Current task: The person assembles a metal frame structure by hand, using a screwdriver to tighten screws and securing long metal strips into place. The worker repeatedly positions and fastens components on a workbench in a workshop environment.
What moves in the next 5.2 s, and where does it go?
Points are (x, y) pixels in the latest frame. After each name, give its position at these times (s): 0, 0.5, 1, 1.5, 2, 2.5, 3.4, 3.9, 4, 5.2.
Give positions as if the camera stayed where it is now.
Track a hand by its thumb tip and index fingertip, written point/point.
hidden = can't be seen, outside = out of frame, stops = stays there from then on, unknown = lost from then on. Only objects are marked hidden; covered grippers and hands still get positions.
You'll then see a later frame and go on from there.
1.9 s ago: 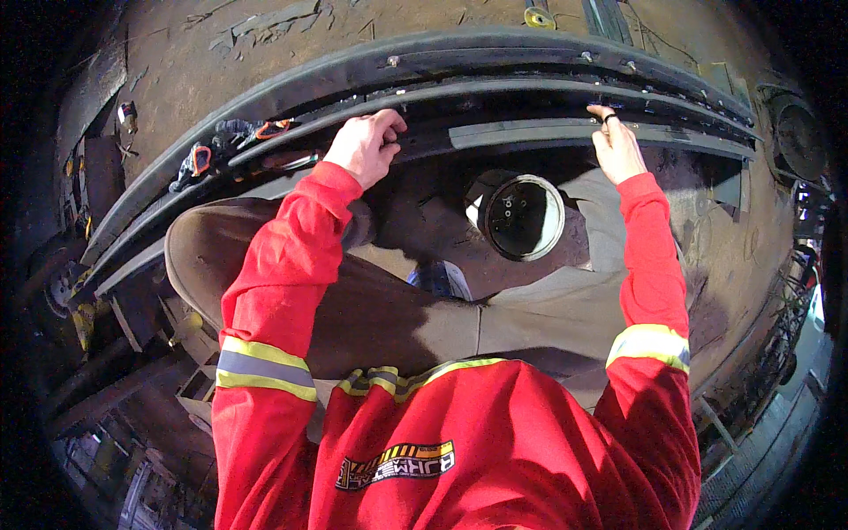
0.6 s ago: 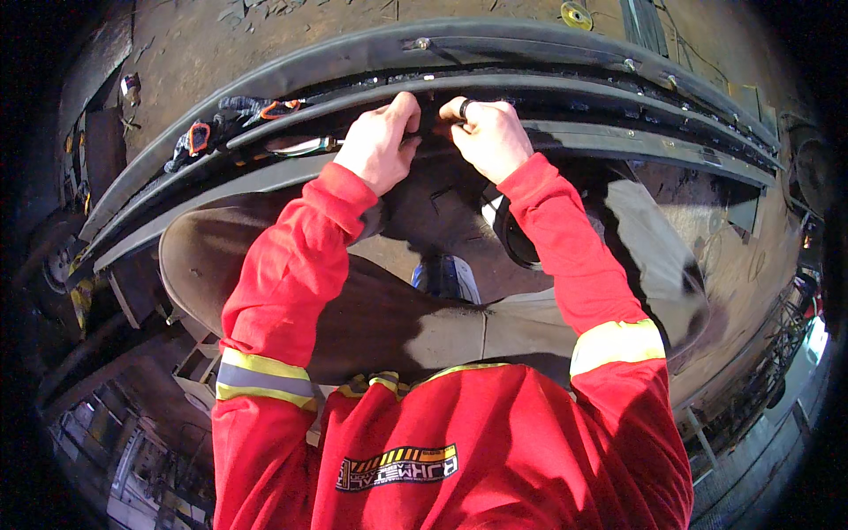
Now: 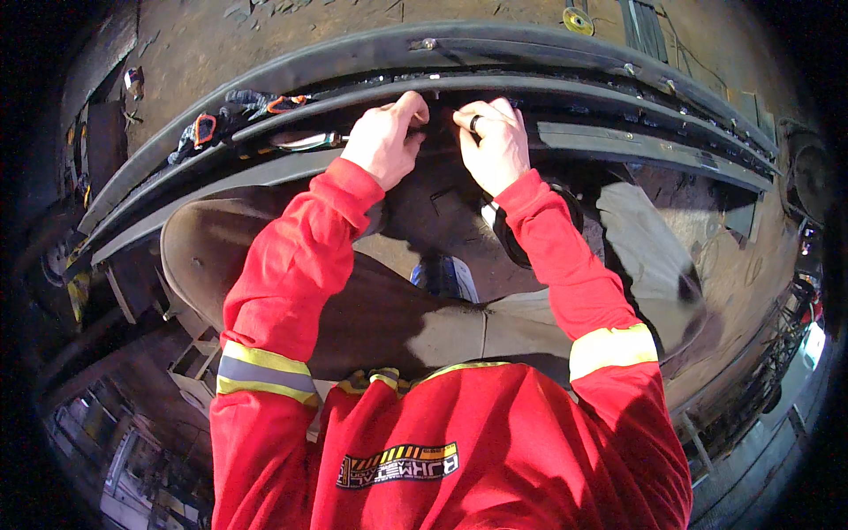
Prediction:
long gray rubber flap with bolts: (453, 46) (453, 46) (453, 46) (453, 46) (453, 46) (453, 46) (453, 46) (453, 46) (453, 46) (487, 68)
left hand: (416, 136)/(417, 116) (416, 133)/(415, 118) (417, 138)/(417, 122) (414, 156)/(427, 111) (413, 153)/(426, 115) (409, 153)/(419, 113) (414, 151)/(427, 122) (417, 147)/(450, 68) (417, 147)/(448, 63) (403, 109)/(437, 29)
right hand: (457, 127)/(453, 121) (449, 126)/(448, 122) (448, 130)/(443, 124) (454, 154)/(441, 127) (454, 148)/(444, 127) (454, 149)/(441, 124) (524, 143)/(537, 126) (533, 134)/(534, 80) (534, 132)/(535, 73) (539, 103)/(518, 31)

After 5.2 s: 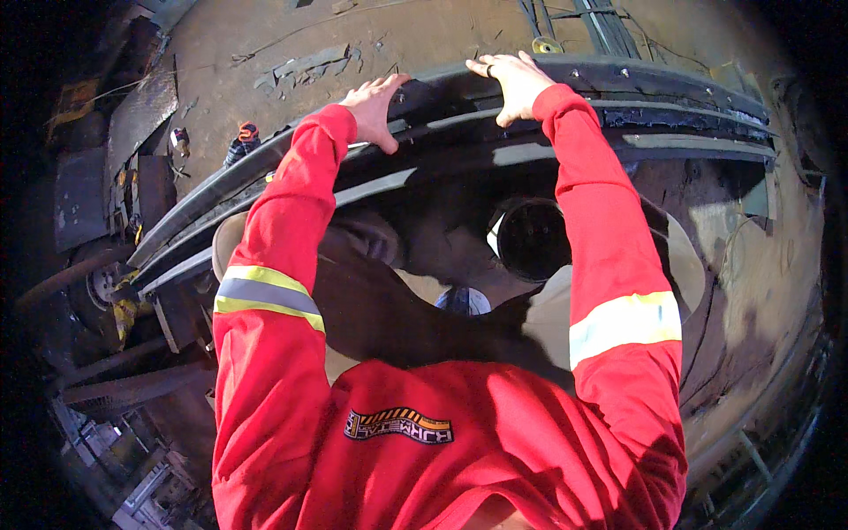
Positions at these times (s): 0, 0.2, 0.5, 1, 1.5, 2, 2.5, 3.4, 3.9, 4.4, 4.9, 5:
pair of dark work gloves with orange cuffs: (242, 143) (242, 143) (242, 143) (255, 128) (255, 137) (231, 128) (196, 362) (232, 429) stops
flat dark metal strip with holes: hidden hidden hidden hidden hidden hidden (325, 354) (325, 354) (324, 310) (300, 320) (202, 372) (186, 380)
long gray rubber flap with bolts: (437, 93) (434, 93) (440, 90) (419, 93) (412, 93) (404, 95) (431, 85) stops
left hand: (391, 143)/(406, 76) (389, 141)/(404, 80) (372, 119)/(371, 80) (267, 138)/(263, 131) (278, 143)/(270, 152) (231, 122)/(232, 115) (186, 372)/(188, 370) (240, 358)/(234, 362) (347, 311)/(340, 309) (324, 310)/(322, 309) (239, 302)/(240, 293) (214, 286)/(218, 276)
right hand: (504, 117)/(469, 61) (502, 112)/(462, 60) (514, 113)/(484, 58) (512, 116)/(480, 60) (511, 118)/(476, 60) (514, 114)/(476, 56) (531, 89)/(495, 45) (603, 115)/(611, 115) (579, 146)/(593, 151) (553, 152)/(564, 154) (411, 157)/(418, 155) (395, 148)/(401, 144)

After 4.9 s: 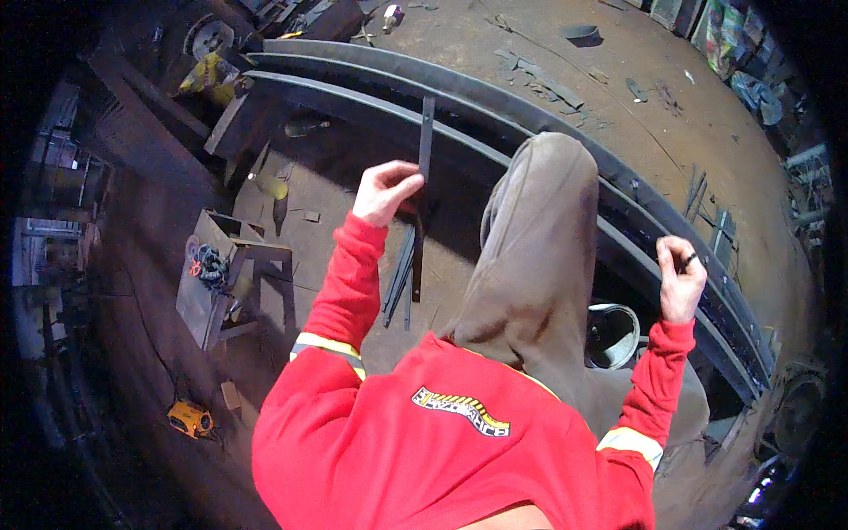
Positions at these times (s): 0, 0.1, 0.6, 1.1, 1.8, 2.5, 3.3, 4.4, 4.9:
flat dark metal strip with holes: (423, 196) (451, 187) (682, 158) (733, 220) (691, 266) (690, 275) (685, 273) (668, 247) (671, 245)
left hand: (420, 179)/(421, 173) (442, 146)/(443, 143) outside (639, 62)/(638, 58) (595, 200)/(597, 195) (619, 229)/(625, 226) (615, 225)/(617, 220) (610, 209)/(607, 203) (612, 205)/(609, 201)
right hand: (661, 246)/(663, 248) (675, 240)/(675, 239) (639, 241)/(628, 223) (710, 270)/(704, 264) (691, 278)/(690, 280) (683, 269)/(690, 278) (675, 265)/(682, 274) stops

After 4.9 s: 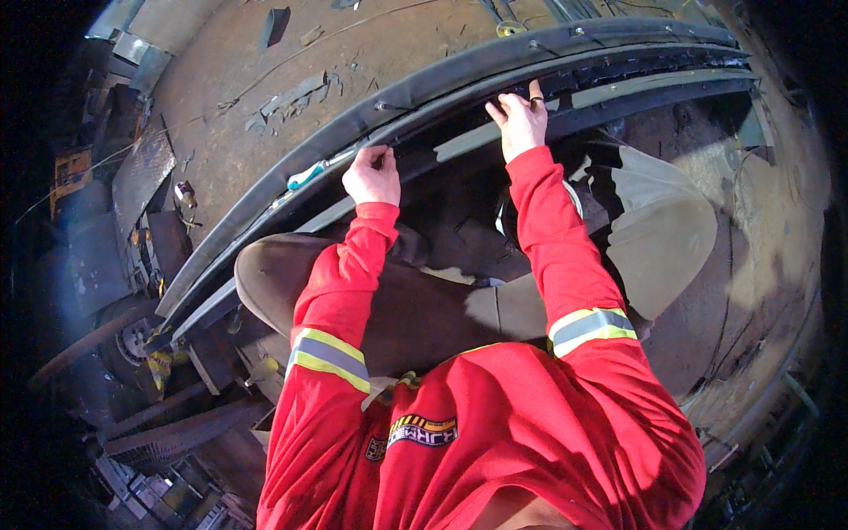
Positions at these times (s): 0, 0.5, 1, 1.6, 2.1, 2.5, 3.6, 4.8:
flat dark metal strip with holes: (448, 119) (439, 126) (444, 120) (445, 120) (444, 121) (443, 121) (449, 113) (470, 104)
left hand: (388, 149)/(382, 149) (388, 150)/(380, 148) (392, 144)/(388, 126) (392, 141)/(393, 123) (394, 147)/(385, 126) (393, 143)/(385, 127) (388, 143)/(382, 128) (393, 141)/(385, 122)
right hand: (500, 97)/(532, 83) (461, 107)/(495, 97) (455, 110)/(481, 103) (455, 112)/(491, 99) (454, 113)/(484, 104) (453, 113)/(473, 111) (473, 101)/(483, 94) (573, 74)/(552, 57)

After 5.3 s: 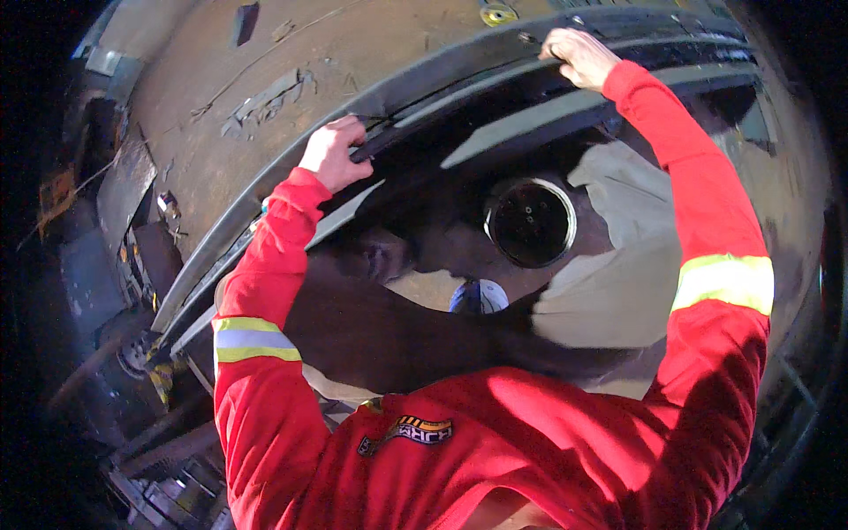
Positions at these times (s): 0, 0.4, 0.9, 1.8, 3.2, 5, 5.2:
flat dark metal strip with holes: (448, 115) (403, 140) stops
left hand: (366, 162)/(353, 146) (354, 158)/(349, 127) (328, 80)/(298, 102) (343, 99)/(317, 112) (465, 172)/(461, 191) (475, 187)/(468, 212) (475, 195)/(469, 216)
right hand: (562, 64)/(549, 53) (588, 121)/(586, 115) (519, 230)/(520, 227) (527, 239)/(528, 230) (529, 232)/(530, 229) (531, 233)/(537, 228) (530, 236)/(537, 229)

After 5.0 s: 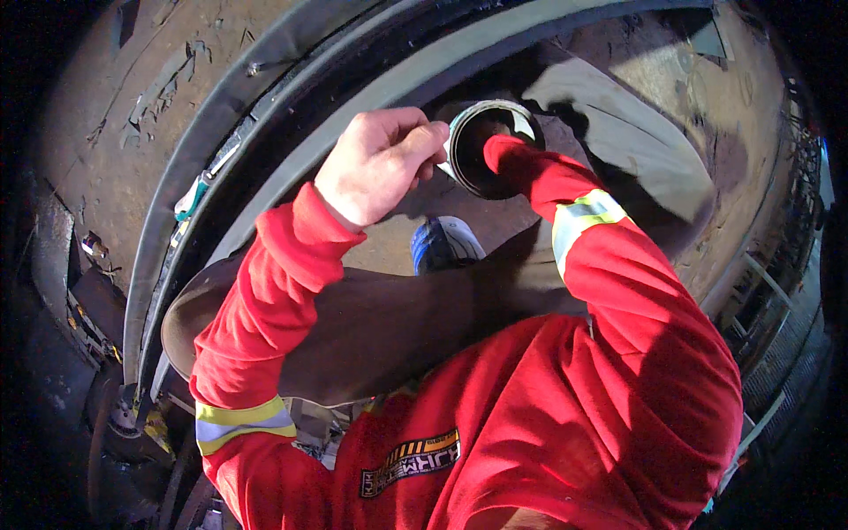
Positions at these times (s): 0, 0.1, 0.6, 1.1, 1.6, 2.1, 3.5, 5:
small metal nut: hidden hidden hidden (417, 127) (293, 121) (292, 110) hidden hidden
left hand: (445, 126)/(438, 159) (445, 136)/(438, 164) (435, 152)/(417, 150) (413, 134)/(398, 133) (295, 131)/(285, 133) (296, 116)/(284, 125) (297, 121)/(297, 112) (290, 126)/(299, 106)
right hand: (484, 160)/(490, 153) (484, 163)/(490, 154) (478, 170)/(487, 161) (430, 125)/(423, 131) (390, 125)/(374, 123) (381, 131)/(372, 133) (358, 140)/(361, 141) (357, 139)/(361, 134)

